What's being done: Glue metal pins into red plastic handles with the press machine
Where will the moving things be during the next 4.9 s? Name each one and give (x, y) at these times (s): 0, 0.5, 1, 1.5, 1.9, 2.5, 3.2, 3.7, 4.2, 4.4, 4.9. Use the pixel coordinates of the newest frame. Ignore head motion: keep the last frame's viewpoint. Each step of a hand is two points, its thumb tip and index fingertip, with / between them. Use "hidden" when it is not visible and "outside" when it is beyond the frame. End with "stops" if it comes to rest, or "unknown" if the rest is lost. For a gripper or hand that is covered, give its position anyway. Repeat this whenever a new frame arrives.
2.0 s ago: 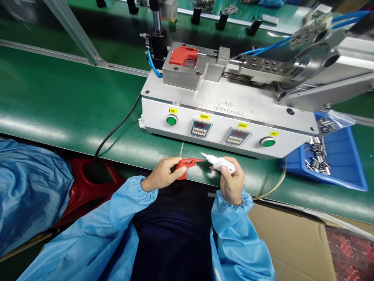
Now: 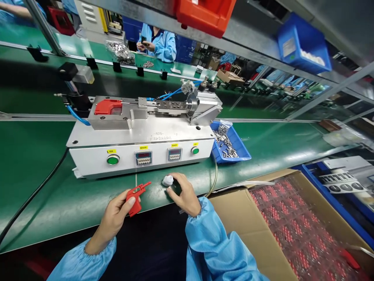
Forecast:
red plastic handle: (135, 199) (137, 199) (137, 197) (137, 198) (139, 194) stops
red plastic handle: (107, 107) (107, 107) (107, 107) (107, 107) (107, 107) (107, 107) (107, 107) (107, 107) (107, 107) (103, 98) (106, 99)
small metal pin: hidden hidden hidden (220, 132) (197, 130) (147, 101) (136, 92) (132, 95) (122, 95) hidden hidden
left hand: (136, 195)/(139, 201) (137, 193)/(139, 197) (138, 194)/(141, 199) (138, 193)/(140, 201) (138, 191)/(141, 198) (138, 188)/(140, 196) stops
right hand: (170, 187)/(168, 177) (221, 140)/(225, 142) (218, 140)/(221, 142) (218, 134)/(220, 128) (194, 131)/(197, 127) (147, 102)/(148, 101) (138, 90)/(138, 90) (134, 94)/(132, 99) (124, 94)/(119, 96) (115, 97)/(109, 98) (117, 97)/(111, 99)

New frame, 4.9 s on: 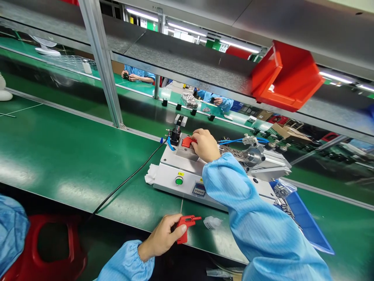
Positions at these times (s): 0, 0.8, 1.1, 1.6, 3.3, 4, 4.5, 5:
red plastic handle: (185, 226) (183, 227) (183, 220) (174, 211) (174, 214) (181, 168) (192, 142) (185, 143)
red plastic handle: (188, 141) (247, 217) (251, 236) (223, 228) (227, 229) stops
small metal pin: hidden hidden hidden hidden (292, 208) (244, 188) (303, 211) (298, 222)
left hand: (187, 222)/(181, 231) (186, 223)/(182, 232) (188, 221)/(184, 221) (182, 215)/(181, 206) (179, 217)/(182, 210) (186, 170)/(192, 159) (194, 144)/(191, 143) (184, 156)/(186, 150)
right hand: (192, 141)/(188, 140) (247, 207)/(242, 202) (253, 237)/(250, 231) (229, 229)/(227, 227) (288, 201)/(294, 207) (247, 187)/(241, 187) (304, 211)/(297, 210) (293, 217)/(294, 222)

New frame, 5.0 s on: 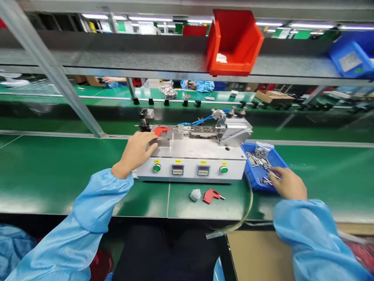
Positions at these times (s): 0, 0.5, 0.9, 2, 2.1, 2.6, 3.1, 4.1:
red plastic handle: (210, 195) (210, 195) (210, 195) (181, 216) (177, 216) (177, 212) (175, 207) (175, 207)
left hand: (155, 142)/(158, 137) (160, 164)/(161, 163) (155, 165)/(158, 166) (179, 213)/(181, 212) (176, 210)/(178, 211) (175, 204)/(176, 211) (175, 199)/(176, 204) (174, 199)/(175, 203)
right hand: (267, 169)/(268, 174) (223, 169)/(221, 167) (221, 168)/(225, 169) (185, 214)/(180, 206) (182, 212)/(179, 199) (174, 208)/(173, 202) (172, 203)/(172, 198) (172, 201)/(173, 199)

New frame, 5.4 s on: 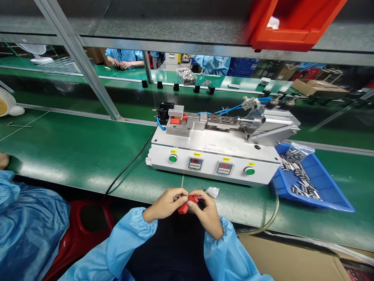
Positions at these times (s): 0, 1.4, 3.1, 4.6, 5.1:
white glue bottle: (213, 192) (213, 192) (209, 204) (214, 196) (214, 196)
red plastic handle: (176, 119) (176, 119) (176, 119) (176, 119) (185, 116)
red plastic handle: (188, 203) (183, 196) hidden (78, 147) hidden
left hand: (190, 196)/(188, 200) (183, 193)/(182, 192) unknown
right hand: (187, 198)/(187, 196) (209, 197)/(219, 190) (207, 211)/(215, 198) unknown

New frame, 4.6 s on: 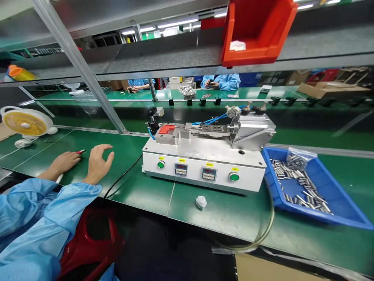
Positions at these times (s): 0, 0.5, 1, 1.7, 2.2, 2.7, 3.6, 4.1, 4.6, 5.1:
white glue bottle: (201, 202) (201, 202) (201, 202) (201, 202) (208, 201) (211, 202) stops
red plastic handle: (167, 129) (172, 126) (160, 169) (152, 183) stops
red plastic handle: hidden hidden (223, 238) (169, 204) (169, 198) (170, 202) (171, 202) stops
left hand: (113, 150)/(113, 149) (169, 127)/(169, 128) (161, 164)/(160, 166) (168, 194)/(170, 201) (172, 197)/(175, 193) (171, 201)/(175, 197) (173, 203)/(176, 199) stops

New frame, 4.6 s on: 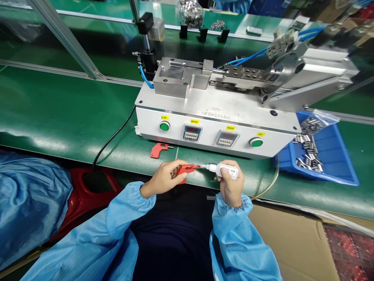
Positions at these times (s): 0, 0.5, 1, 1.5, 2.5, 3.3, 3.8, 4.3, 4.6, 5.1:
white glue bottle: (224, 170) (224, 170) (224, 170) (225, 170) (223, 170) (222, 170) (224, 171) (222, 171) (223, 171) (213, 170)
right hand: (220, 164)/(220, 165) (220, 165)/(220, 165) (220, 165)/(220, 165) (220, 165)/(220, 164) (218, 165)/(217, 164) (217, 165)/(216, 165) (218, 165)/(218, 165) (216, 165)/(216, 165) (217, 166)/(216, 165) (210, 174)/(212, 165)

